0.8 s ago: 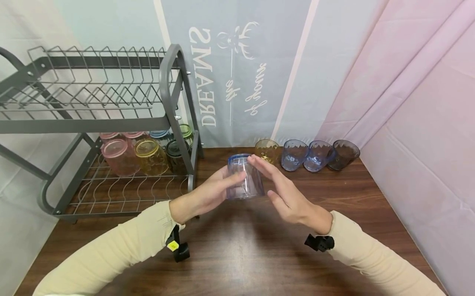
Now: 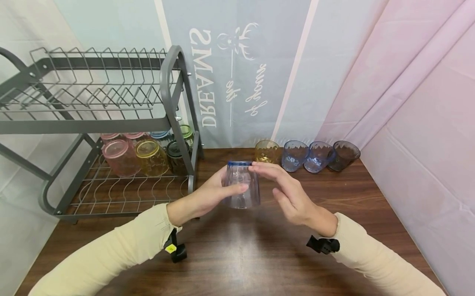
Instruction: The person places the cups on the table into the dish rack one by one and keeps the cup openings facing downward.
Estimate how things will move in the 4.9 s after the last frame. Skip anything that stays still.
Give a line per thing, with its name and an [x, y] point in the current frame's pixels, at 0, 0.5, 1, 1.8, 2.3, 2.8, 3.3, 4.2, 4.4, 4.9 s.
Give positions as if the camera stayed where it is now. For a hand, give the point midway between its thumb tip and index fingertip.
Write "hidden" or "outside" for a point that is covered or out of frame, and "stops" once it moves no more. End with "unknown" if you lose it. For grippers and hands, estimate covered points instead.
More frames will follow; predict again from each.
clear blue cup: [242, 184] [240, 188] [228, 190] [159, 187] [110, 169] [87, 170] [86, 166] [72, 156] [72, 156] [81, 158]
left hand: [250, 179] [248, 182] [238, 184] [162, 184] [111, 165] [87, 166] [88, 160] [64, 151] [63, 152] [75, 157]
right hand: [268, 178] [273, 178] [286, 169] [342, 137] [372, 126] [380, 128] [372, 136] [359, 149] [355, 153] [352, 154]

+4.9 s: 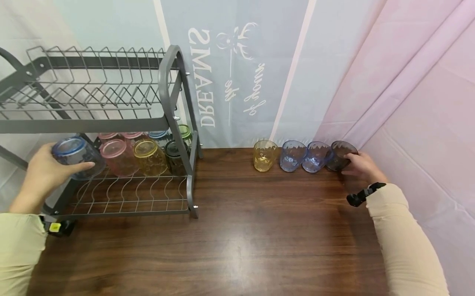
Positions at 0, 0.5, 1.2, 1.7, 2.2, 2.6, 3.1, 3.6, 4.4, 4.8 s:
clear blue cup: [79, 158] [85, 160] stops
smoky gray cup: [341, 156] [341, 156] [341, 156] [341, 156] [342, 157] [344, 160] [349, 157] [354, 154] [339, 146] [326, 145]
left hand: [72, 156] [79, 156] [85, 156] [85, 161] [85, 157] [85, 157] [80, 154] [91, 162] [158, 191] [187, 197]
right hand: [351, 154] [351, 155] [353, 154] [353, 154] [355, 158] [358, 161] unknown

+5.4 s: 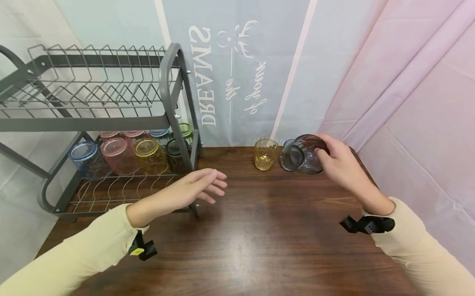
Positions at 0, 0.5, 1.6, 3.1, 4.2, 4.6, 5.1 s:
smoky gray cup: [306, 154] [279, 169] [251, 184] [226, 193] [160, 195] [148, 185] [151, 177]
left hand: [224, 176] [241, 174] [253, 168] [233, 191] [163, 194] [151, 183] [152, 173]
right hand: [315, 141] [292, 151] [263, 185] [300, 159] [344, 132] [347, 137] [341, 143]

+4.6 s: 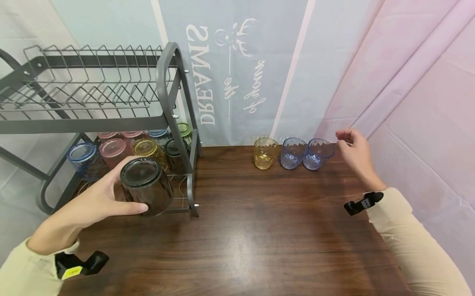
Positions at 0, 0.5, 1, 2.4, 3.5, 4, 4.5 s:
smoky gray cup: [147, 186] [150, 178] [157, 178] [173, 183] [173, 187] stops
left hand: [150, 183] [151, 174] [158, 174] [176, 181] [177, 185] [168, 177] [149, 171]
right hand: [346, 135] [341, 142] [337, 144] [335, 146] [333, 153] [334, 154] unknown

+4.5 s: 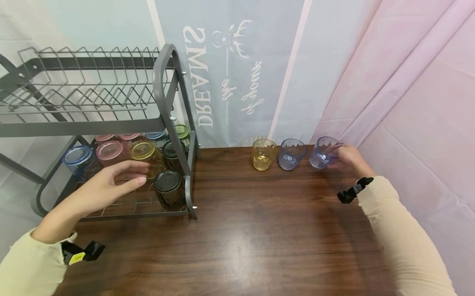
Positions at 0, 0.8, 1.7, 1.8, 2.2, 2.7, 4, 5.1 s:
clear blue cup: [321, 152] [331, 146] [317, 146] [313, 147] [299, 154] [281, 164] [254, 174] [242, 180]
left hand: [147, 173] [156, 177] [212, 183] [216, 181] [230, 175] [245, 170] [255, 163] [251, 176]

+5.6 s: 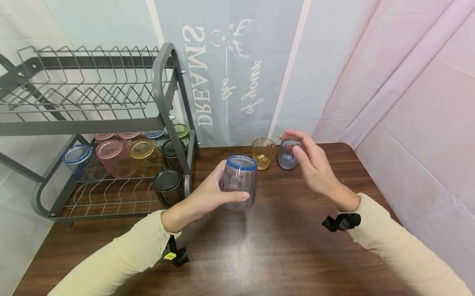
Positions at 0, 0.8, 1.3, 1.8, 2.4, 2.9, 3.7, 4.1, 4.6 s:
clear blue cup: [240, 183] [234, 193] [213, 200] [184, 205] [145, 199] [122, 183] [126, 180] [131, 183] [137, 186]
left hand: [248, 179] [242, 192] [222, 199] [188, 205] [146, 200] [122, 184] [125, 178] [131, 182] [139, 186]
right hand: [294, 138] [317, 132] [311, 144] [307, 148] stops

